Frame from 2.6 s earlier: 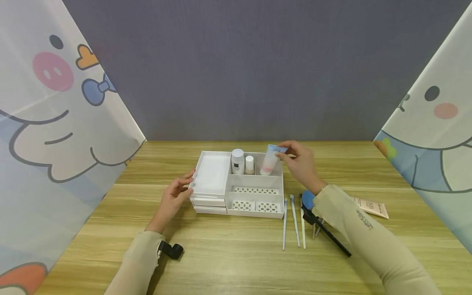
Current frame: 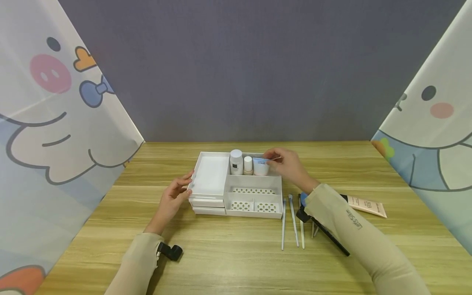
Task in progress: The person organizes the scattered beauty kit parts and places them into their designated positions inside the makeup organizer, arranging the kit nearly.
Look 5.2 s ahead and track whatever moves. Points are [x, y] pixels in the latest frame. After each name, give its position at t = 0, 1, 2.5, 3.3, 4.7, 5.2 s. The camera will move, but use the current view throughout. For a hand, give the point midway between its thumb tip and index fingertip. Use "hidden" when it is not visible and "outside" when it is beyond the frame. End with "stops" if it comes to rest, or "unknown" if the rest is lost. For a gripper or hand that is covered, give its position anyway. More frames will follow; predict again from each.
right hand: [266, 160] [290, 155] [356, 174] [384, 201] [385, 213] unknown

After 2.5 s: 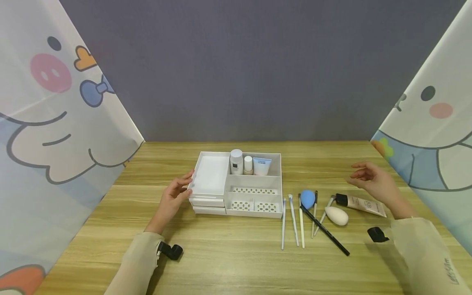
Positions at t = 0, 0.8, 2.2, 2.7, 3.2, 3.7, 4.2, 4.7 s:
beige BB cream tube with black cap: [361, 205] [361, 205] [361, 206] [360, 201] [360, 196] [357, 193] [356, 188] [352, 182]
right hand: [356, 174] [384, 201] [385, 212] unknown

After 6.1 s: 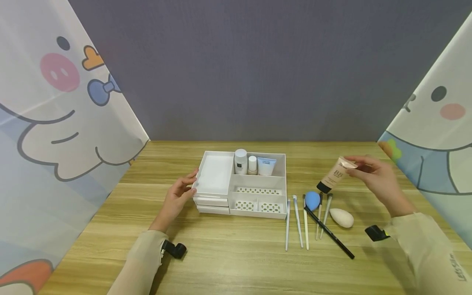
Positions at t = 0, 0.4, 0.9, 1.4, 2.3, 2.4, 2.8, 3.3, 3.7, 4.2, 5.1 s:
beige BB cream tube with black cap: [335, 175] [329, 172] [316, 170] [305, 169] [288, 164] [288, 164] [285, 163] [283, 164] [281, 165] [280, 165] [278, 168]
right hand: [351, 165] [343, 162] [329, 161] [318, 160] [302, 156] [300, 156] [296, 156] [292, 156] [289, 156] [287, 157] [281, 164]

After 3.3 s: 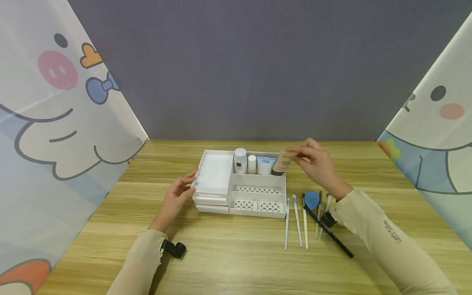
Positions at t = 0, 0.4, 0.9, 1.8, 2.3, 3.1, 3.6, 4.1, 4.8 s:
right hand: [292, 155] [289, 155] [287, 156] [281, 163] [280, 165] [290, 164] [299, 169] [306, 183] [311, 208]

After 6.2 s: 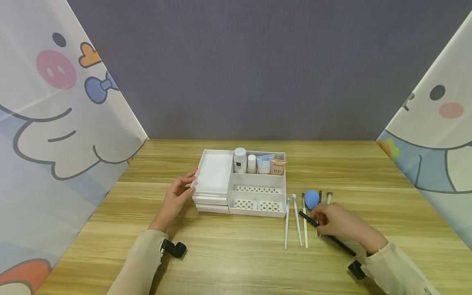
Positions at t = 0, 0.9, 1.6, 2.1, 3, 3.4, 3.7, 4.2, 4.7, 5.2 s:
long black makeup pencil: [327, 234] [324, 226] [313, 209] [301, 199] [280, 185] [270, 181] [265, 180] [262, 180] [254, 181] [252, 183]
right hand: [317, 230] [314, 219] [306, 203] [294, 193] [272, 180] [262, 176] [257, 175] [253, 176] [252, 181] [250, 184]

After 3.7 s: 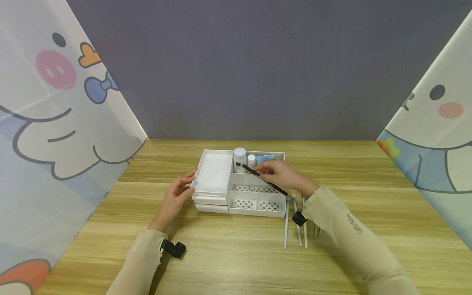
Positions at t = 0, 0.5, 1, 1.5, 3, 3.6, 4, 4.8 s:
long black makeup pencil: [265, 179] [261, 180] [253, 181] [252, 183] [256, 190] stops
right hand: [257, 175] [253, 176] [251, 181] [250, 184] [254, 188] [258, 185] [265, 183] [290, 184]

